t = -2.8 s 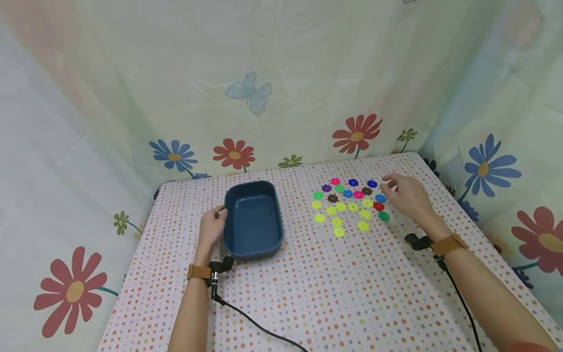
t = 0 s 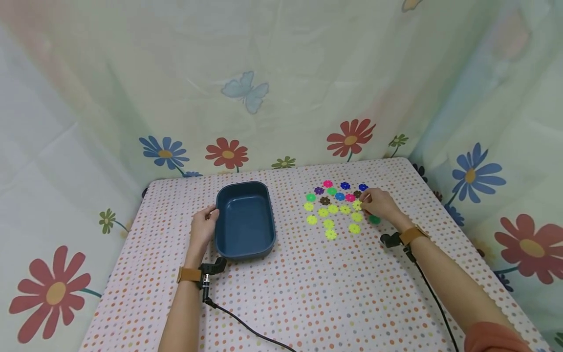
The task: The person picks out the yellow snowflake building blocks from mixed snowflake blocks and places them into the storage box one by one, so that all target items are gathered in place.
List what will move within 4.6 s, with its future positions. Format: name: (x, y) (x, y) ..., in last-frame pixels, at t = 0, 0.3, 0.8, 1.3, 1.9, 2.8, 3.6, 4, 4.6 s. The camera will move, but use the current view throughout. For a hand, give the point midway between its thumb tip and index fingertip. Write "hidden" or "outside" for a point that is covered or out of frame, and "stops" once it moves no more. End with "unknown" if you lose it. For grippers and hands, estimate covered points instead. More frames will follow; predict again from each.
yellow snowflake block: (358, 204) (358, 204) (355, 201) (335, 194) (304, 188) (252, 205) (231, 231) (234, 239) (232, 242)
right hand: (373, 203) (374, 201) (372, 198) (351, 191) (319, 186) (268, 200) (247, 225) (249, 233) (246, 235)

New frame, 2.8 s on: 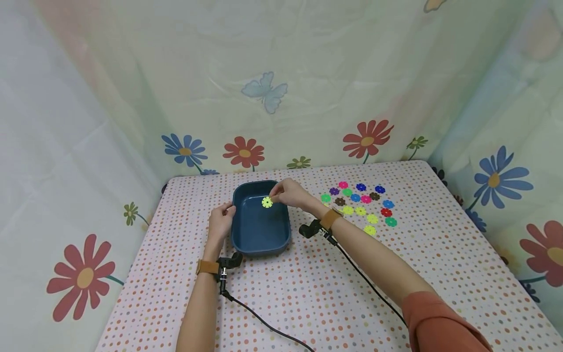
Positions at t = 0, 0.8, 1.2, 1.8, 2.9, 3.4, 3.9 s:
yellow snowflake block: (267, 202) (246, 228) (249, 236) (247, 239) stops
right hand: (283, 199) (262, 223) (263, 230) (261, 233) (264, 232) (261, 224) (266, 208)

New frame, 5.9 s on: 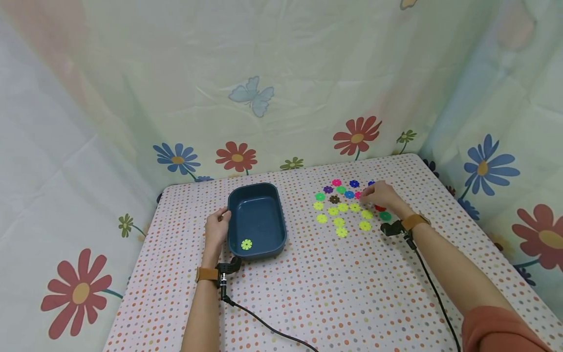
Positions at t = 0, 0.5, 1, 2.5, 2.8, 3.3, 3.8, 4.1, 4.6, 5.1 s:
yellow snowflake block: (355, 207) (355, 207) (354, 207) (337, 196) (319, 193) (288, 193) (263, 200) (252, 205) (243, 214) (244, 225)
right hand: (373, 199) (369, 206) (369, 208) (353, 193) (335, 189) (303, 189) (279, 196) (268, 202) (259, 210) (259, 220)

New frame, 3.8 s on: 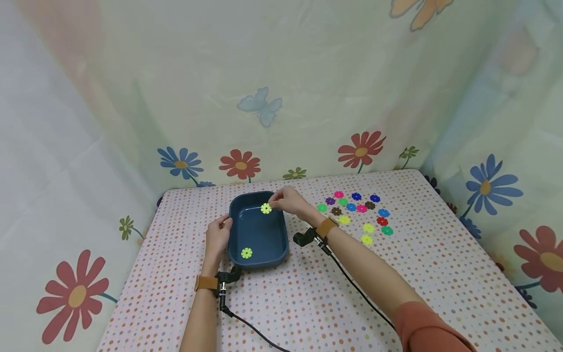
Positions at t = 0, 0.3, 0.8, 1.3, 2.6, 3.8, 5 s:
yellow snowflake block: (266, 208) (255, 213) (246, 222) (245, 233) (246, 239) stops
right hand: (282, 205) (271, 210) (262, 218) (261, 228) (262, 233) (264, 217) (372, 206)

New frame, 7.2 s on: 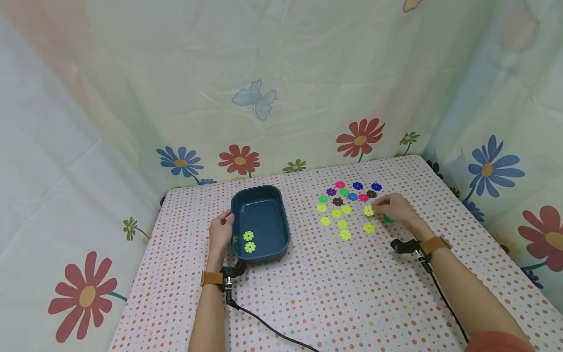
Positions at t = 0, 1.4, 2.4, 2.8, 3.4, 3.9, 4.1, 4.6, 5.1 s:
yellow snowflake block: (369, 210) (270, 197) (244, 218) (246, 223) stops
right hand: (384, 207) (285, 194) (264, 214) (265, 217) (265, 219) (264, 219) (265, 217) (263, 213) (274, 202)

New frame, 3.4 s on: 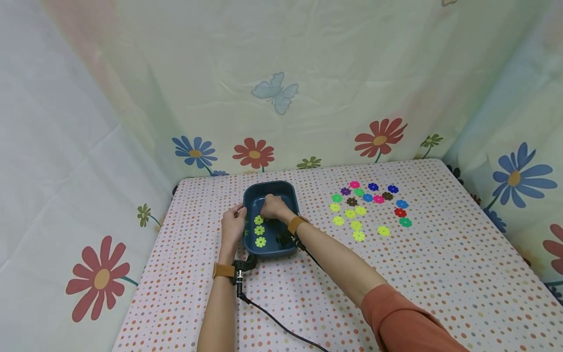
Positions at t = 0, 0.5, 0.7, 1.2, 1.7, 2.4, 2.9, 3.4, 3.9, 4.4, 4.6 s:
right hand: (277, 216) (277, 215) (277, 214) (276, 209) (287, 199) (322, 189) (357, 189) (384, 193) (401, 208) (402, 222) (402, 225)

